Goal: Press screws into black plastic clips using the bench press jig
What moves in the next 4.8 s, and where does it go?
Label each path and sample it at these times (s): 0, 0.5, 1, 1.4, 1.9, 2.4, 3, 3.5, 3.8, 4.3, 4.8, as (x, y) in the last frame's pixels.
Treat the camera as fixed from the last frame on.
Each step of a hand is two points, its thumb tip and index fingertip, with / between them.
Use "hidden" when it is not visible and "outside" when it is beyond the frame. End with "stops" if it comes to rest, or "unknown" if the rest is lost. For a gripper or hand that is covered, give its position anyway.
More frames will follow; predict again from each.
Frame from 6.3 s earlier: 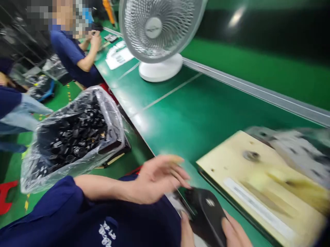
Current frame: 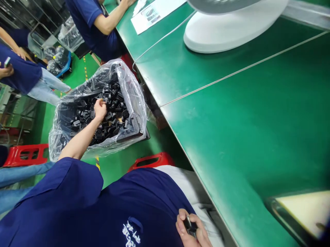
black C-shaped plastic clip body: hidden hidden (121, 106) outside outside outside outside hidden hidden hidden hidden
black knob with threaded bolt: (190, 226) (193, 233) (198, 242) outside outside outside hidden hidden hidden hidden hidden
left hand: (111, 98)/(108, 96) (108, 109)/(105, 106) (117, 109)/(113, 97) (240, 238)/outside unknown

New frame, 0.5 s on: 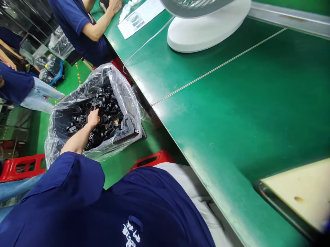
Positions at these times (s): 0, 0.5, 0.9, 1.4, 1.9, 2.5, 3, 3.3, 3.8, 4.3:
black C-shaped plastic clip body: hidden (114, 108) (253, 227) outside outside outside hidden hidden hidden hidden
black knob with threaded bolt: (193, 224) (197, 232) outside outside outside hidden hidden outside hidden hidden
left hand: (103, 113)/(99, 110) (110, 111)/(105, 100) (228, 218)/(279, 216) outside outside unknown

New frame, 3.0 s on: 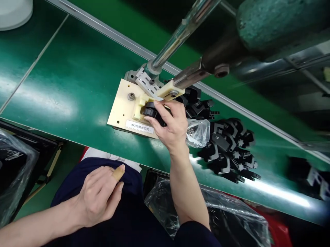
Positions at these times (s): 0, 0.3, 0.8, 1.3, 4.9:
left hand: (119, 180)/(126, 164) (112, 170)/(115, 154) (108, 151)/(117, 145) (120, 154)/(131, 149) unknown
right hand: (148, 114)/(151, 100) (157, 121)/(155, 108) (192, 132)/(188, 131) (220, 143)/(216, 141) unknown

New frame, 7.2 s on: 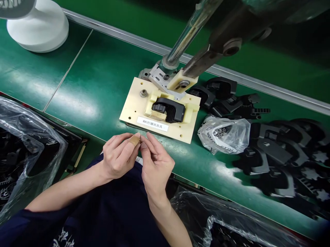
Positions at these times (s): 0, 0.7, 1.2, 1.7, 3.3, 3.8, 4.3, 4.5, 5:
left hand: (138, 142)/(144, 135) (136, 134)/(129, 126) (134, 140)/(131, 129) (136, 144)/(133, 129) (146, 138)/(140, 118) (148, 135)/(137, 117) (127, 108)/(130, 97) (137, 97)/(139, 88) (160, 93)/(169, 71)
right hand: (141, 142)/(143, 130) (139, 142)/(137, 138) (143, 142)/(139, 145) (140, 142)/(136, 137) unknown

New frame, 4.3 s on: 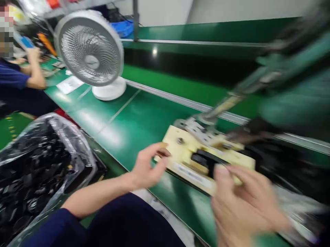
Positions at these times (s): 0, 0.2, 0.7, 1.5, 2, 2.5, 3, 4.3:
left hand: (166, 158)/(169, 149) (174, 150)/(177, 143) (198, 151)/(206, 135) (214, 155)/(214, 127) (214, 156)/(212, 123) (213, 155)/(215, 128) (213, 151)/(211, 122) (215, 153)/(214, 120)
right hand: (216, 163)/(215, 169) (219, 158)/(212, 160) (211, 155)/(204, 153) (216, 155)/(208, 157) (217, 154)/(207, 156) (217, 152)/(206, 156) (216, 151)/(207, 155) (214, 160)/(207, 166)

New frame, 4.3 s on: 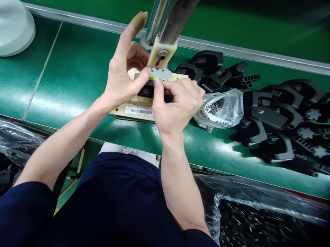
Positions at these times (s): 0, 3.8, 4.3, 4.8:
press lever with red knob: hidden (145, 134) (167, 114) hidden
right hand: (156, 76)/(154, 88) (140, 142)/(135, 143) unknown

